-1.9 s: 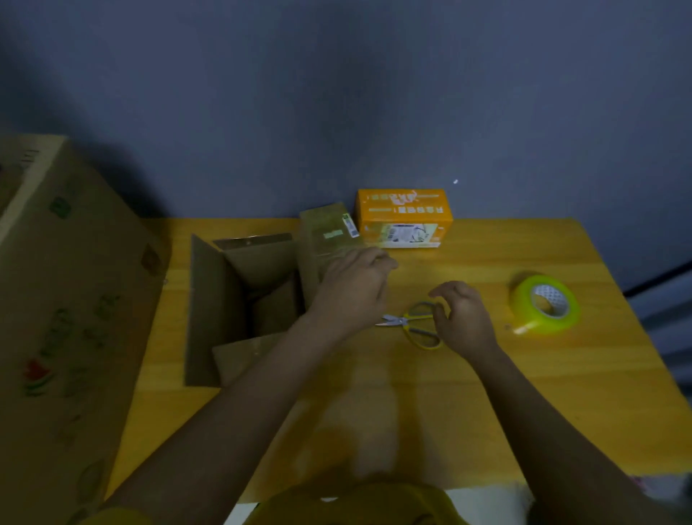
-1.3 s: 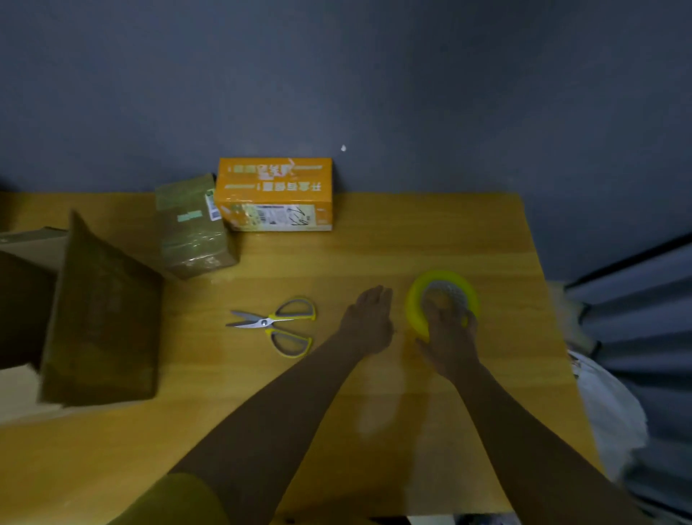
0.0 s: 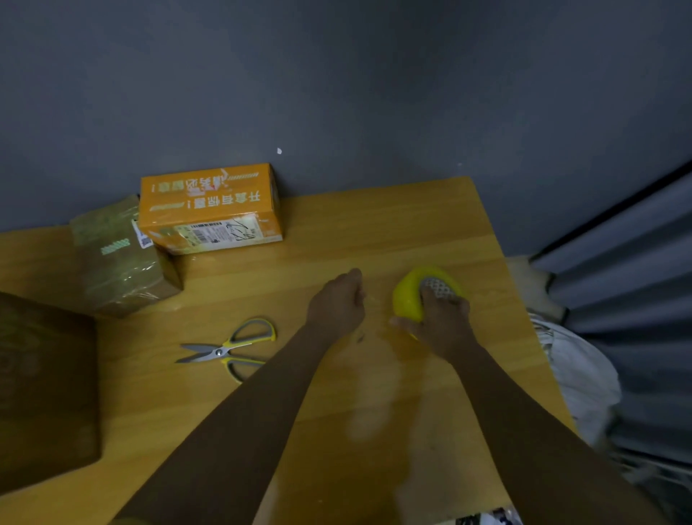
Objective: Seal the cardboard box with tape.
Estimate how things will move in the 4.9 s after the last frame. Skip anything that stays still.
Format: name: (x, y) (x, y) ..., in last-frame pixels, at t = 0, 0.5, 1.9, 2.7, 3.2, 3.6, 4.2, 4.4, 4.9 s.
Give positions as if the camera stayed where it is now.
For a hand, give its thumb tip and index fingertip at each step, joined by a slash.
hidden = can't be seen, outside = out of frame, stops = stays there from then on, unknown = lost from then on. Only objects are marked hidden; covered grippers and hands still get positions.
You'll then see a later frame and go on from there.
yellow roll of packing tape: (428, 299) (444, 304) stops
yellow-handled scissors: (230, 351) (230, 351) (292, 307) (410, 307) (402, 334) (415, 365) (406, 380) stops
strip of clear tape: hidden hidden hidden hidden hidden (361, 331) (309, 331) (226, 337) outside
left hand: (360, 287)/(355, 290) (325, 341)/(322, 343) (340, 364)/(330, 365) (329, 313)/(324, 323) (314, 317)/(308, 323) (327, 324)/(319, 339) (280, 329)/(277, 343) (184, 334)/(178, 355) outside
right hand: (393, 319)/(418, 288) (402, 320)/(433, 295) (310, 317)/(305, 298) (415, 299)/(411, 282) (412, 319)/(418, 327) (415, 373)/(427, 375) (329, 331)/(320, 311) (274, 313)/(256, 305) outside

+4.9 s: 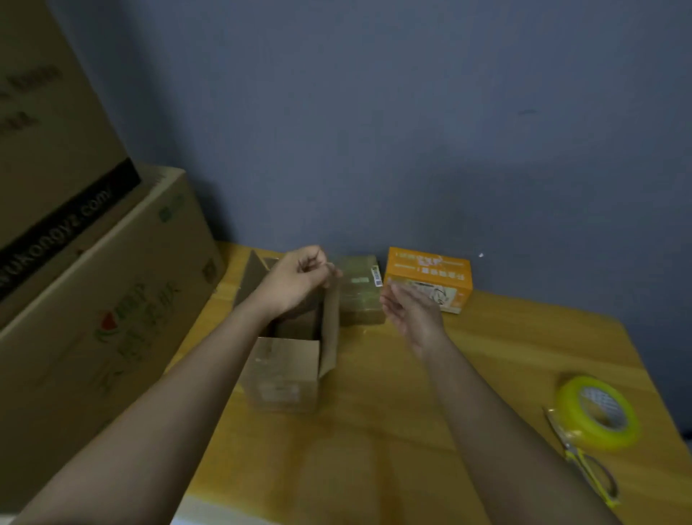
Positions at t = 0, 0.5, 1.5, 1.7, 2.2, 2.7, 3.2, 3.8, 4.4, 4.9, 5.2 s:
open brown cardboard box: (288, 341) (288, 341) (288, 341) (293, 323) (286, 324) (287, 329) (287, 327) (288, 323) (294, 330) (314, 325) (315, 327)
strip of clear tape: (357, 279) (324, 269) (313, 222) (309, 229) (252, 239) (244, 303) (257, 302) (261, 299) (269, 301) (288, 319) (291, 326)
left hand: (327, 267)/(321, 280) (312, 261)/(308, 272) (279, 229)/(278, 239) (282, 266)/(276, 267) (229, 292)/(216, 303) (237, 328)/(227, 336) (247, 329)/(233, 328) (234, 308)/(229, 320) (245, 331)/(265, 303) (276, 352)/(274, 314) (277, 355)/(274, 317)
right hand: (390, 289)/(384, 285) (348, 262)/(335, 271) (338, 208)/(339, 211) (324, 216)/(326, 223) (264, 237)/(266, 243) (249, 290)/(262, 294) (253, 301)/(263, 305) (257, 300)/(263, 301) (261, 303)/(266, 306) (287, 320)/(289, 328) (288, 323)/(292, 335)

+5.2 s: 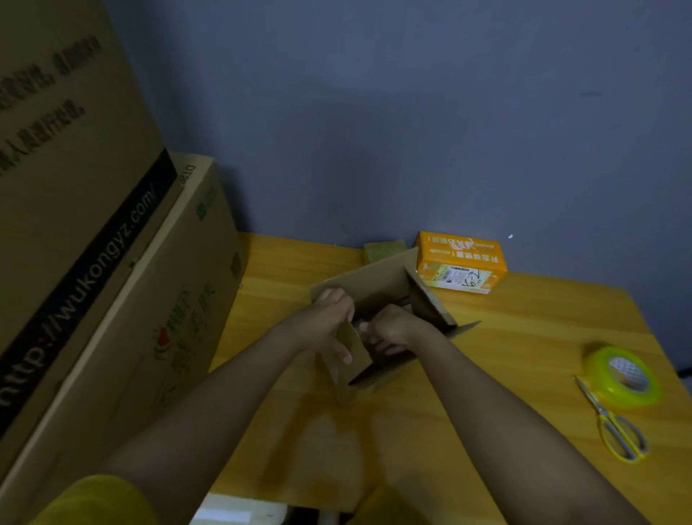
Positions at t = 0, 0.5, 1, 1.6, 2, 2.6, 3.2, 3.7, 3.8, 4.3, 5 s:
open brown cardboard box: (384, 325) (382, 324) (391, 330) (405, 335) (400, 334) (397, 335) (400, 333) (377, 323) (374, 321) (389, 337) (389, 337)
strip of clear tape: (361, 326) (363, 330) (371, 340) (386, 362) (390, 367) (393, 364) (386, 359) hidden hidden hidden hidden
left hand: (357, 358)/(347, 319) (359, 362)/(354, 324) (380, 367)/(354, 325) (380, 369)/(392, 323) (382, 369)/(387, 354) (385, 358)/(384, 357) (373, 372)/(374, 365) (348, 315)/(347, 325) (372, 299)/(367, 308) (586, 327)/(576, 321) (600, 384)/(579, 367)
right hand: (359, 324)/(363, 335) (368, 324)/(377, 333) (376, 316)/(370, 306) (396, 373)/(403, 327) (392, 377)/(404, 328) (392, 367)/(407, 383) (382, 363)/(386, 381) (374, 332)/(384, 344) (401, 312)/(406, 325) (580, 347)/(575, 348) (603, 427)/(613, 417)

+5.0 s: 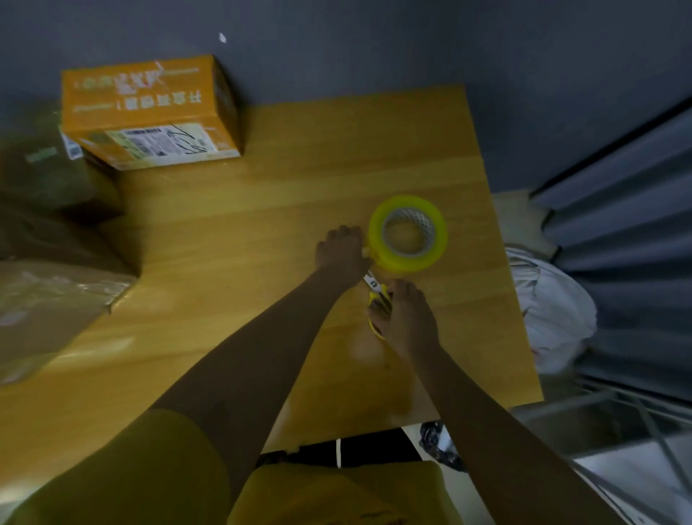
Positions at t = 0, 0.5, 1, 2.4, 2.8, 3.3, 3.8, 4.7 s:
yellow-handled scissors: (379, 296) (379, 296) (379, 296) (353, 299) (372, 290) (383, 242) (377, 220) (363, 236)
left hand: (372, 256)/(358, 236) (379, 265)/(363, 236) (358, 258)/(354, 238) (323, 248)/(317, 241) (316, 249)/(315, 244) (321, 248)/(315, 246) (314, 256)/(307, 255) (297, 240)/(298, 237)
right hand: (367, 310)/(390, 290) (389, 270)/(395, 240) (385, 288)/(399, 254) (370, 314)/(373, 302) (370, 292)/(381, 274) (389, 255)/(396, 239) (379, 230)/(394, 221) (375, 219)/(377, 222)

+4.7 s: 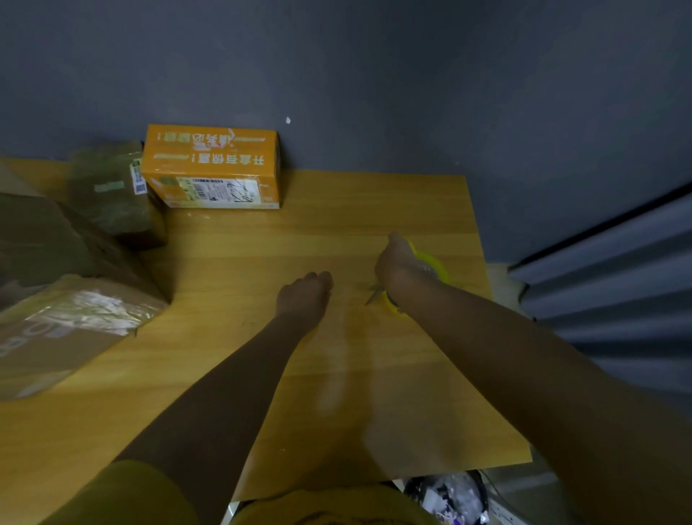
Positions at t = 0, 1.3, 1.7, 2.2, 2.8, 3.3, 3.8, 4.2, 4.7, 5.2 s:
open brown cardboard box: (67, 290) (67, 290) (67, 290) (67, 290) (67, 290) (67, 290) (67, 290) (67, 290) (67, 290) (26, 280)
yellow-handled scissors: (381, 290) (392, 327) stops
strip of clear tape: hidden (331, 262) (173, 203) outside outside outside (4, 227) (0, 234) (11, 204) outside
left hand: (325, 288)/(325, 284) (309, 269)/(311, 268) (137, 216)/(128, 226) outside outside outside outside outside outside (19, 234)/(38, 220)
right hand: (394, 277)/(394, 279) (340, 256)/(350, 243) (195, 163)/(192, 159) outside outside outside (20, 206)/(28, 204) (16, 213)/(20, 222) (52, 175)/(46, 170) outside

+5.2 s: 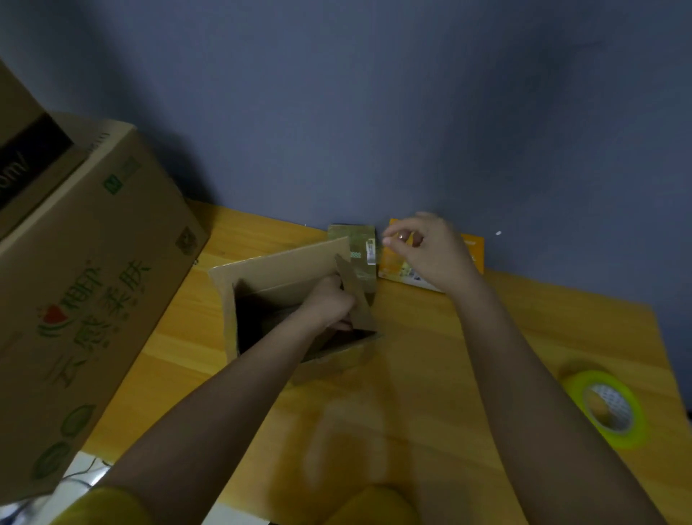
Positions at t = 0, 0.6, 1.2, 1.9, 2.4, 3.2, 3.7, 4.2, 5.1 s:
strip of clear tape: (376, 247) (321, 330) (292, 327) (281, 328) (280, 314) (287, 321) (305, 333) stops
left hand: (360, 289)/(359, 280) (306, 337)/(304, 341) (290, 336)/(278, 355) (286, 356)/(309, 324) (298, 348)/(278, 284) (292, 330)/(251, 266) (296, 326)/(295, 333) (296, 333)/(292, 331) (300, 353)/(291, 347)
right hand: (386, 237)/(382, 239) (327, 324)/(324, 325) (299, 344)/(288, 325) (289, 342)/(273, 324) (281, 316)/(269, 313) (299, 328)/(300, 264) (306, 325)/(296, 275) (292, 353)/(303, 322) (307, 347)/(302, 325)

